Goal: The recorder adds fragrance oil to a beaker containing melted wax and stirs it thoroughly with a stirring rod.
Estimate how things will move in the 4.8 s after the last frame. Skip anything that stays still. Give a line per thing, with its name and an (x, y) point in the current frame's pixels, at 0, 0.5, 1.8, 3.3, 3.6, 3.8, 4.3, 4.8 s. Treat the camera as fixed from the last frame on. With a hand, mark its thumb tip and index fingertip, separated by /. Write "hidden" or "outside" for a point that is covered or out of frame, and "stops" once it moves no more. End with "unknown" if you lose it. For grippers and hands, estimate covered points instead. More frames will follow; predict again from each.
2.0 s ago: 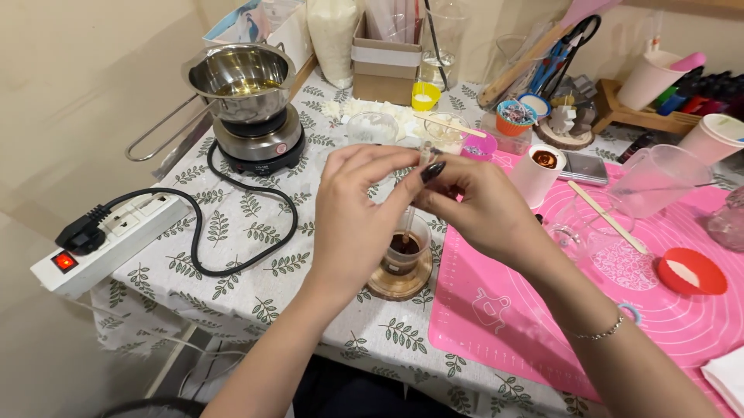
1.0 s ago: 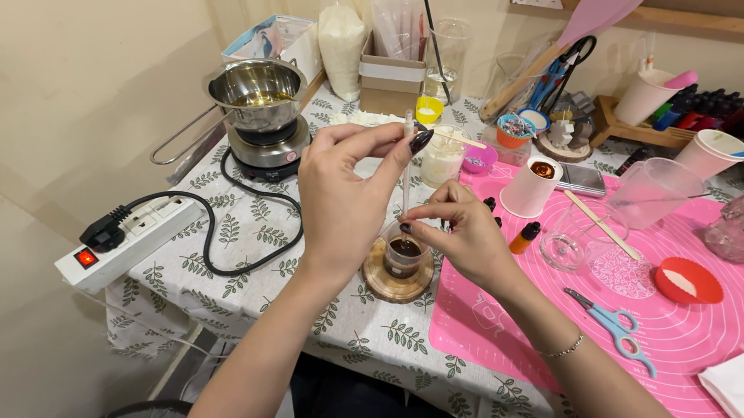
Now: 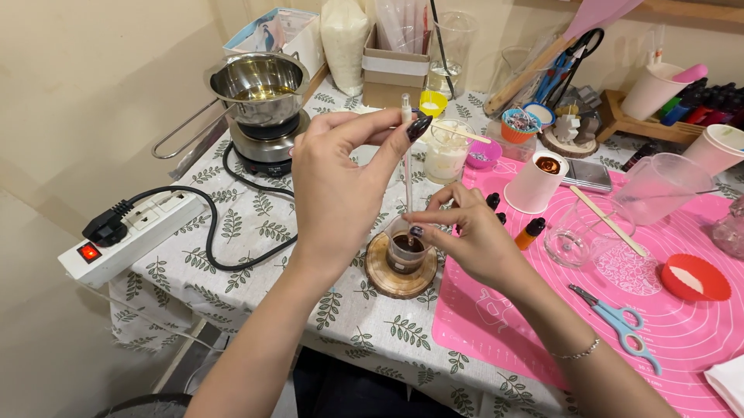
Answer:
glass stirring rod with white end: (408, 171) (404, 168) (399, 191) (415, 191) (416, 192) (418, 197) (413, 200) (416, 203)
folded white tissue: (728, 384) (728, 384) (728, 384) hidden (702, 374) (525, 319) (511, 295) (482, 296)
left hand: (412, 131)/(402, 117) (411, 131)/(400, 117) (399, 149)/(387, 146) (421, 166)/(411, 158) (422, 169)/(410, 160) (423, 171)/(414, 163) (420, 174)/(407, 165) (423, 179)/(413, 169)
right hand: (422, 239)/(409, 219) (425, 227)/(418, 216) (724, 349)/(738, 328) unknown

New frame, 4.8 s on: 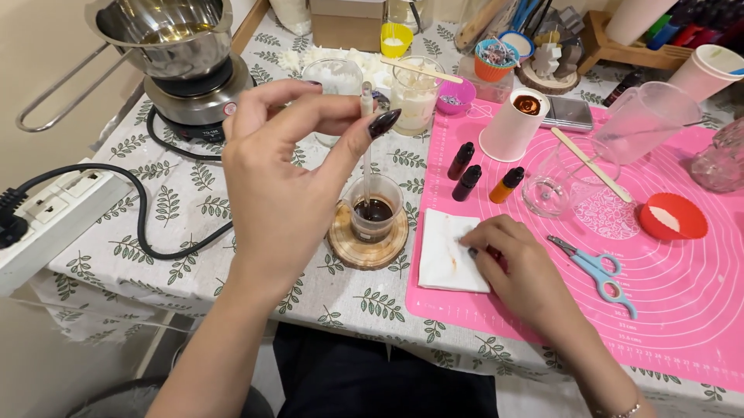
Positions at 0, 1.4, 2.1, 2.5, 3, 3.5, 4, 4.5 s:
glass stirring rod with white end: (367, 154) (368, 150) (437, 173) (469, 213) (447, 226) (457, 229) (471, 222) (466, 225)
small clear beaker of dark brown wax: (373, 209) (373, 209) (373, 209) (378, 203) (378, 205) (382, 212) (383, 219) (384, 221)
left hand: (373, 122)/(360, 110) (375, 140)/(364, 120) (396, 239)/(362, 146) (395, 232)/(367, 175) (393, 237)/(370, 181) (395, 245)/(376, 186) (392, 258)/(376, 194) (392, 256)/(377, 194)
right hand: (476, 258)/(469, 240) (505, 224)/(497, 191) (441, 190)/(425, 175) (472, 226)/(458, 209) (460, 242)/(446, 228) (469, 236)/(456, 226) (476, 234)/(462, 226) (480, 235)/(463, 233)

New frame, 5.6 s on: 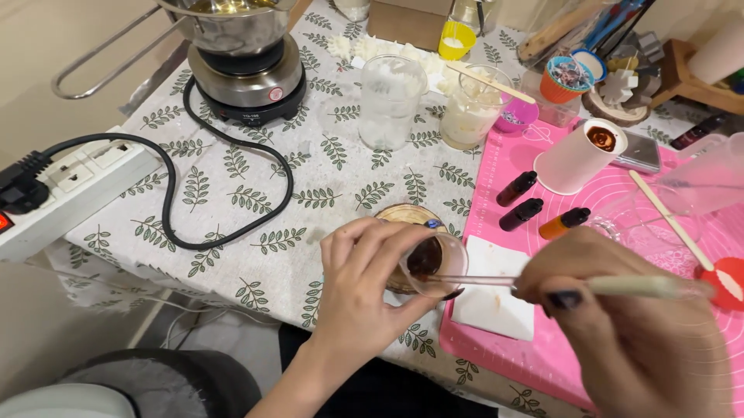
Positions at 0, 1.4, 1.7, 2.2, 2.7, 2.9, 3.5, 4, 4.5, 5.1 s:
glass stirring rod with white end: (552, 283) (578, 253) (553, 259) (555, 264) (540, 270) (532, 247) (533, 249) (494, 252) (506, 233) (453, 183)
small clear beaker of dark brown wax: (431, 261) (435, 256) (434, 258) (434, 255) (437, 253) (436, 253) (434, 252) (428, 251) (433, 249) (422, 229)
left hand: (450, 293)/(426, 232) (447, 285)/(423, 229) (448, 286)/(423, 231) (449, 284)/(422, 227) (451, 283)/(423, 225) (454, 284)/(423, 224) (453, 284)/(423, 222) (452, 280)/(424, 221) (448, 283)/(424, 220) (431, 254)/(411, 197)
right hand: (542, 285)/(529, 288) (593, 245)/(569, 260) (549, 258)/(531, 261) (557, 281)/(546, 276) (555, 266)/(536, 270) (532, 254)/(521, 246) (539, 262)/(531, 248) (504, 265)/(487, 251) (524, 240)/(520, 232) (469, 154)/(461, 170)

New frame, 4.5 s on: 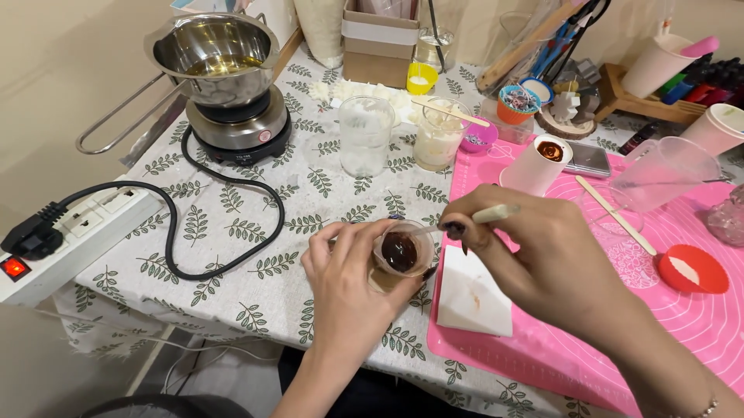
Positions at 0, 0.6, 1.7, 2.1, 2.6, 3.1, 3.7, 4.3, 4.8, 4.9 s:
glass stirring rod with white end: (451, 225) (405, 190) (415, 190) (405, 190) (396, 184) (416, 168) (407, 165) (414, 167) (405, 178) (413, 178)
small clear beaker of dark brown wax: (401, 251) (392, 235) (391, 236) (389, 238) (388, 236) (391, 235) (387, 235) stops
left hand: (418, 280)/(390, 226) (401, 256)/(379, 208) (383, 285)/(362, 220) (384, 288)/(363, 222) (382, 288)/(362, 223) (383, 287)/(363, 221) (382, 301)/(359, 226) (378, 300)/(353, 225) stops
right hand: (465, 230)/(462, 223) (413, 164)/(413, 179) (405, 185)/(408, 193) (395, 180)/(400, 190) (392, 178)/(395, 188) (409, 156)/(411, 172) (400, 146)/(401, 170) (405, 145)/(405, 168) (403, 151)/(403, 175) (409, 150)/(410, 173)

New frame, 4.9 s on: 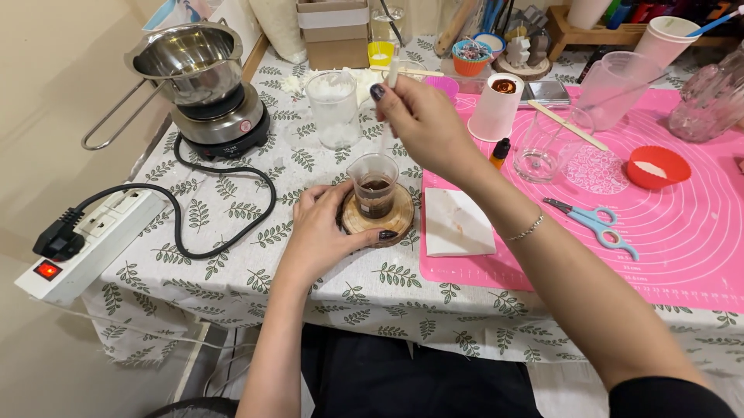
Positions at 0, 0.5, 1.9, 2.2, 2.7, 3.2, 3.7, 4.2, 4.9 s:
glass stirring rod with white end: (387, 120) (391, 118) (368, 98) (366, 91) (374, 90) (359, 92) (360, 95) (359, 98) (357, 101)
small clear beaker of dark brown wax: (374, 186) (374, 185) (374, 192) (358, 199) (351, 210) (360, 209) (364, 212) (368, 214) (369, 217)
left hand: (380, 241)/(348, 183) (378, 237)/(348, 183) (362, 174)/(376, 155) (330, 179)/(360, 157) (310, 190)/(363, 160) (317, 189)/(381, 166) (322, 191)/(385, 170) (324, 194)/(390, 175) (326, 197)/(394, 180)
right hand: (378, 93)/(384, 117) (386, 94)/(389, 121) (352, 40)/(363, 81) (352, 24)/(364, 75) (352, 17)/(364, 75) (344, 16)/(352, 78) (342, 27)/(351, 81) (340, 25)/(350, 86) (337, 28)/(349, 93)

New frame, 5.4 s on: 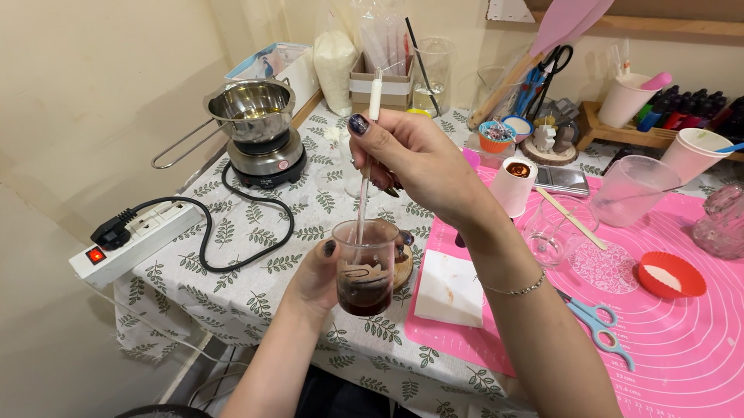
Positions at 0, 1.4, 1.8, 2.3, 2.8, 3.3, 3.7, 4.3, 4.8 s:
glass stirring rod with white end: (366, 176) (361, 180) (402, 225) (422, 241) (418, 243) (408, 248) (408, 247) (412, 245) (414, 242)
small clear beaker of dark brown wax: (364, 268) (371, 262) (376, 243) (380, 250) stops
left hand: (326, 245)/(396, 239) (363, 276)/(385, 236) (389, 273)/(370, 225) (390, 277)/(373, 231) (394, 280)/(377, 234) (394, 282)/(377, 235) (394, 281)/(377, 235) (387, 281)/(376, 234) (387, 281)/(376, 234)
right hand: (357, 125)/(363, 167) (347, 153)/(361, 183) (409, 222)/(416, 225) (421, 246)/(417, 242) (415, 249)/(411, 242) stops

